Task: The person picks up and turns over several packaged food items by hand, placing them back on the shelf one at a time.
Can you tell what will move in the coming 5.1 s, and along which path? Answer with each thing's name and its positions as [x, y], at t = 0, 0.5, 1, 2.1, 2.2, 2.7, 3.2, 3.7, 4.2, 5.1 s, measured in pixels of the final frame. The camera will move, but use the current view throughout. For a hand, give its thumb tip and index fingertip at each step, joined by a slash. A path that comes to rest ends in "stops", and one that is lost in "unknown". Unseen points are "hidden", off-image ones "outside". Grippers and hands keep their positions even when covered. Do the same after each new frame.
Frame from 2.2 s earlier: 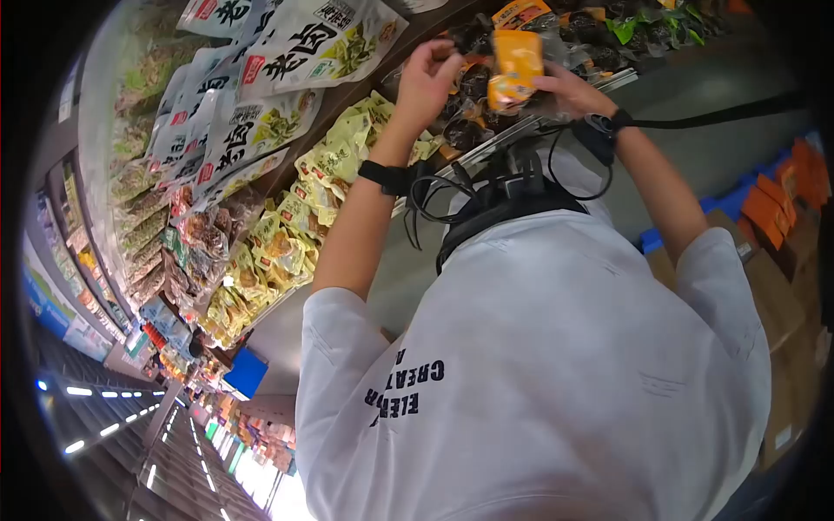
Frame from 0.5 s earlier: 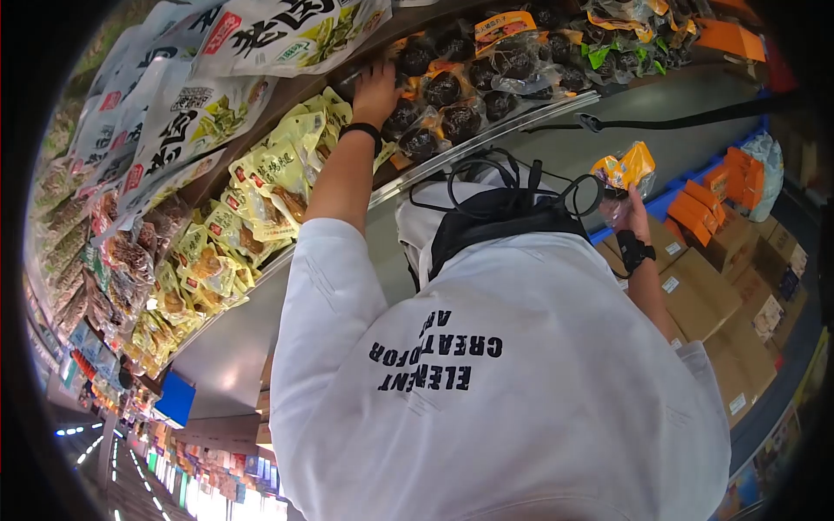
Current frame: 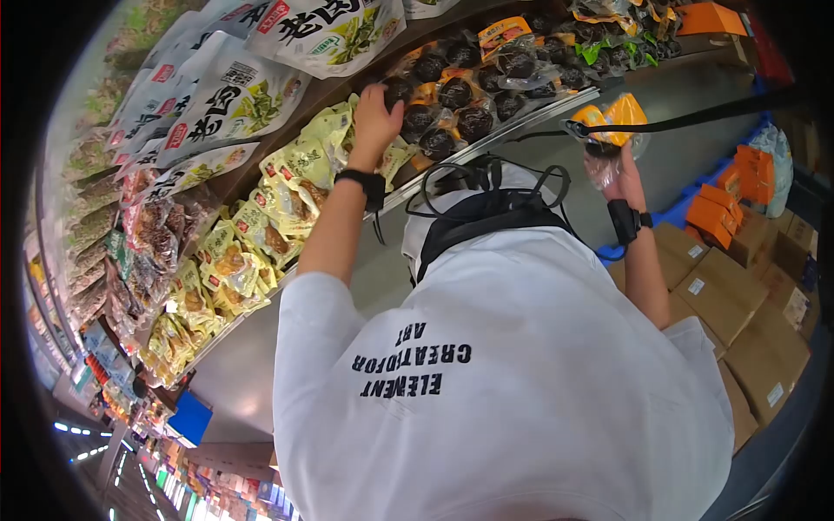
dark round food in clear and orange packet: [606, 137] [445, 90] [426, 122] [597, 196] [576, 176] [450, 124] [414, 93] [398, 76] [393, 79] [395, 83]
left hand: [402, 105]/[387, 84] [398, 135]/[405, 123] [414, 161]/[404, 128] [605, 235]/[613, 185] [583, 217]/[582, 163] [458, 152]/[445, 107] [426, 110]/[404, 72] [404, 96]/[409, 75] [398, 99]/[407, 81] [388, 117]/[386, 99]
right hand: [626, 140]/[600, 130] [466, 77]/[441, 82] [445, 112]/[426, 116] [599, 227]/[594, 230] [587, 209]/[578, 211] [457, 113]/[439, 118] [417, 76]/[404, 85] [410, 61]/[398, 70] [439, 64]/[434, 72] [530, 50]/[534, 56]

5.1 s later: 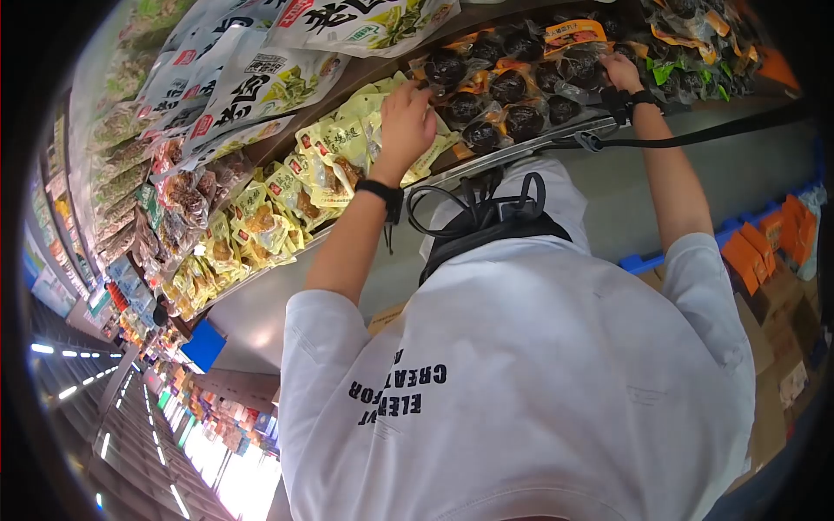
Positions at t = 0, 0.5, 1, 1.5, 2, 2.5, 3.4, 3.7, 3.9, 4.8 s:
dark round food in clear and orange packet: [580, 63] [516, 82] [515, 130] [491, 134] [475, 111] [464, 102] stops
left hand: [430, 110]/[430, 92] [517, 116]/[523, 74] [512, 158]/[510, 104] [489, 164]/[492, 116] [473, 133]/[474, 91] [468, 120]/[445, 88] [457, 132]/[436, 101] [444, 153]/[431, 132] [448, 156]/[438, 135] [478, 213]/[464, 204]
right hand: [597, 54]/[600, 61] [542, 63]/[544, 70] [531, 106]/[535, 112] [495, 139]/[500, 120] [483, 118]/[484, 84] [483, 114]/[484, 86] [602, 82]/[608, 72] [707, 177]/[713, 177] [713, 193]/[714, 193] [691, 23]/[687, 23]

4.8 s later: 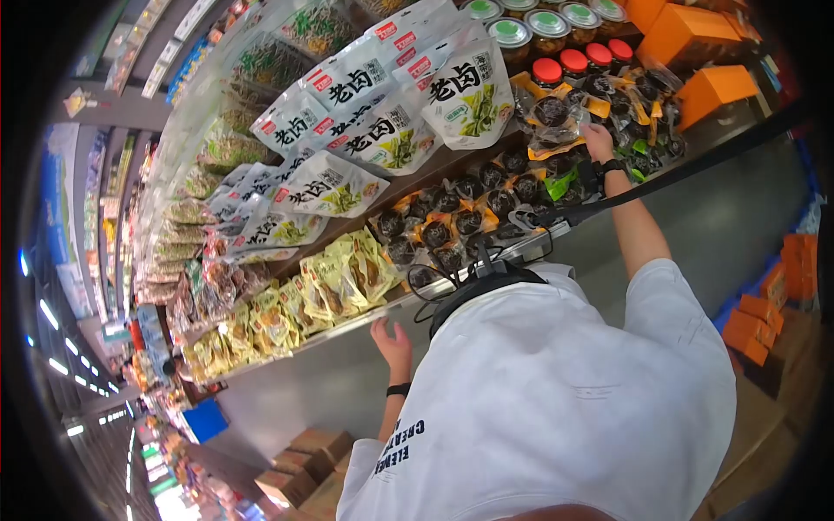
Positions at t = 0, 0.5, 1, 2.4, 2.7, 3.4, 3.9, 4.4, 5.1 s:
dark round food in clear and orange packet: [553, 113] [550, 110] [539, 112] [548, 102] [498, 146] [418, 283] [413, 271] stops
left hand: [396, 325]/[386, 318] [414, 347]/[405, 344] [406, 329]/[400, 326] [399, 321]/[389, 317] [402, 260]/[381, 246] [430, 299]/[418, 266] [418, 285]/[422, 257] [413, 284]/[414, 262] [418, 286]/[412, 261]
right hand: [582, 122]/[585, 124] [578, 110]/[578, 116] [569, 106]/[564, 106] [583, 96]/[568, 89] [541, 120]/[523, 119] [461, 225]/[457, 228] [602, 300]/[598, 297] [585, 357]/[585, 361] [572, 350]/[574, 349]

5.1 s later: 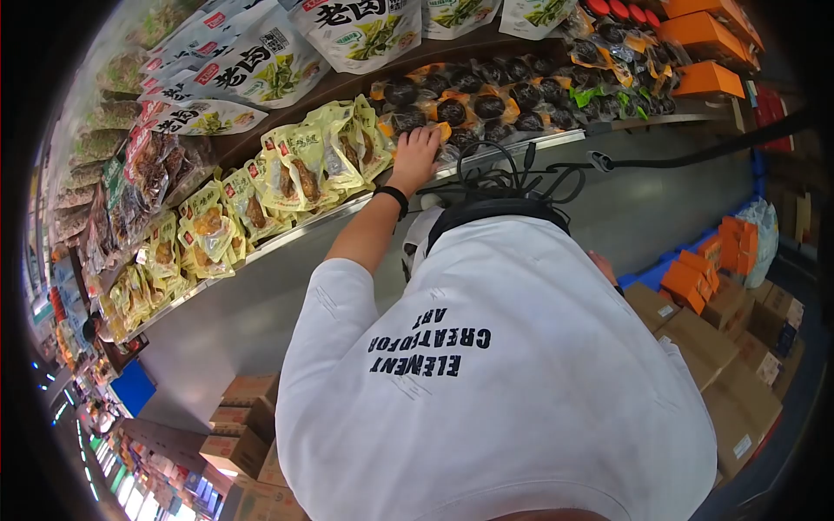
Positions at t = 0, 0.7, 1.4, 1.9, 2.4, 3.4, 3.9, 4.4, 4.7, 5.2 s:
dark round food in clear and orange packet: [588, 55] [588, 55] [588, 55] [588, 55] [588, 55] [597, 55] [604, 42] [556, 60] [504, 57] [500, 91]
left hand: [434, 164]/[438, 130] [450, 158]/[440, 133] [452, 157]/[439, 131] [438, 158]/[424, 131] [408, 201]/[392, 189] [438, 242]/[430, 242] [523, 52]/[498, 34] [561, 57]/[537, 50] [492, 59]/[479, 60] [487, 74]/[489, 78]
right hand: [587, 251]/[582, 253] [581, 263]/[579, 264] [582, 259]/[580, 265] [588, 244]/[585, 245] [620, 143]/[616, 143] [607, 54]/[598, 56] [614, 41]/[602, 39] [568, 56]/[550, 55] [537, 81]/[525, 34] [516, 120]/[493, 89]

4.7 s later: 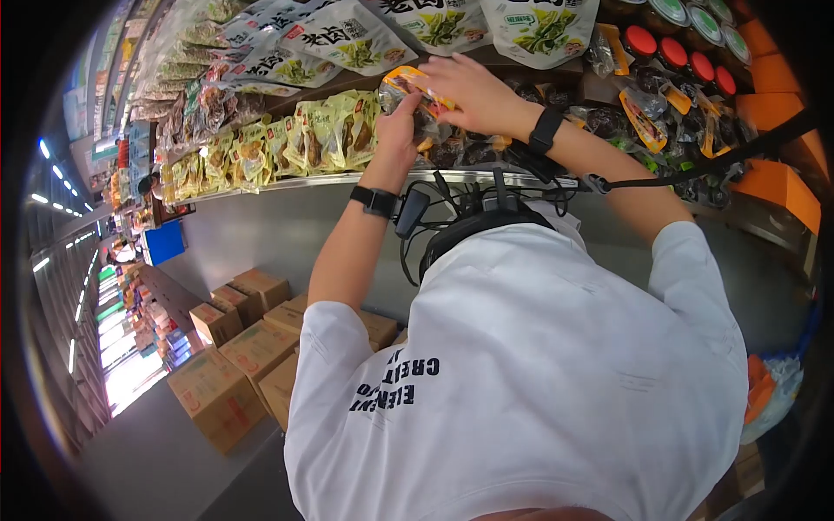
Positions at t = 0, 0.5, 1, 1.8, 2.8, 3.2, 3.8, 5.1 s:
dark round food in clear and orange packet: [412, 94] [424, 122] [447, 120] [443, 89] stops
dark round food in clear and orange packet: hidden hidden hidden hidden hidden [646, 100] [656, 106] [444, 165]
left hand: [416, 92]/[417, 89] [421, 103]/[431, 106] [430, 131]/[430, 137] [410, 107]/[419, 99] [442, 104]/[451, 97] [427, 128]/[436, 111] [396, 156]/[394, 140] [440, 178]/[437, 142]
right hand: [441, 119]/[413, 74] [426, 153]/[426, 118] [456, 114]/[450, 118] [456, 84]/[452, 85] [596, 113]/[599, 115] [663, 114]/[653, 117] [674, 121]/[667, 123] [498, 128]/[496, 133]

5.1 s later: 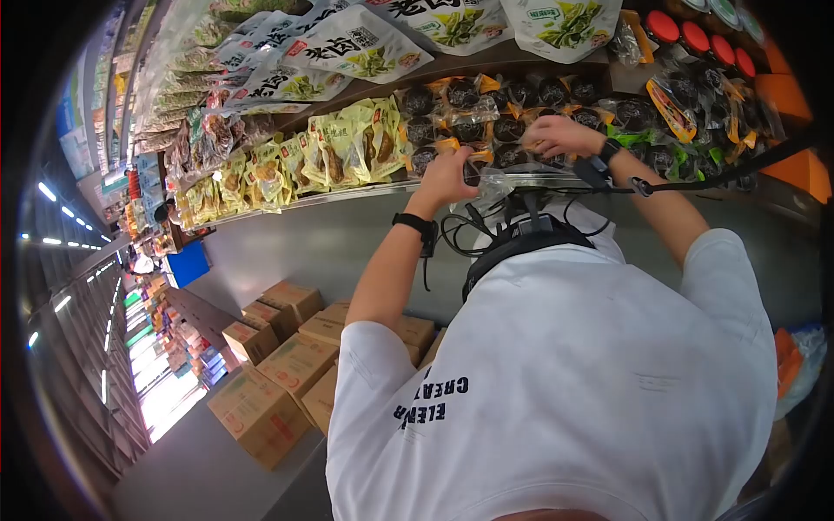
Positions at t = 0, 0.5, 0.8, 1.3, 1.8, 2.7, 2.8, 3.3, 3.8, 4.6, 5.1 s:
dark round food in clear and orange packet: [477, 173] [479, 129] [473, 127] stops
dark round food in clear and orange packet: [675, 108] [675, 108] [675, 108] [675, 108] [672, 106] [663, 90] [662, 99] [608, 138] [441, 194] [409, 180] [459, 185]
left hand: [475, 189]/[468, 151] [476, 141]/[488, 111] [477, 138]/[486, 110] [472, 137]/[483, 111] [443, 188]/[435, 166] [426, 239]/[415, 227] [421, 237]/[410, 226] [408, 188]/[398, 172] [436, 202]/[425, 160] [422, 161]/[431, 156] [451, 199]/[465, 199]
right hand: [531, 132]/[528, 136] [654, 232]/[650, 235] [617, 307]/[620, 307] [644, 255]/[644, 263] [691, 123]/[684, 126] [676, 94]/[671, 96] [683, 99]/[680, 98] [644, 150]/[638, 140] [454, 177]/[453, 177] [412, 201]/[398, 168] [464, 202]/[460, 168]

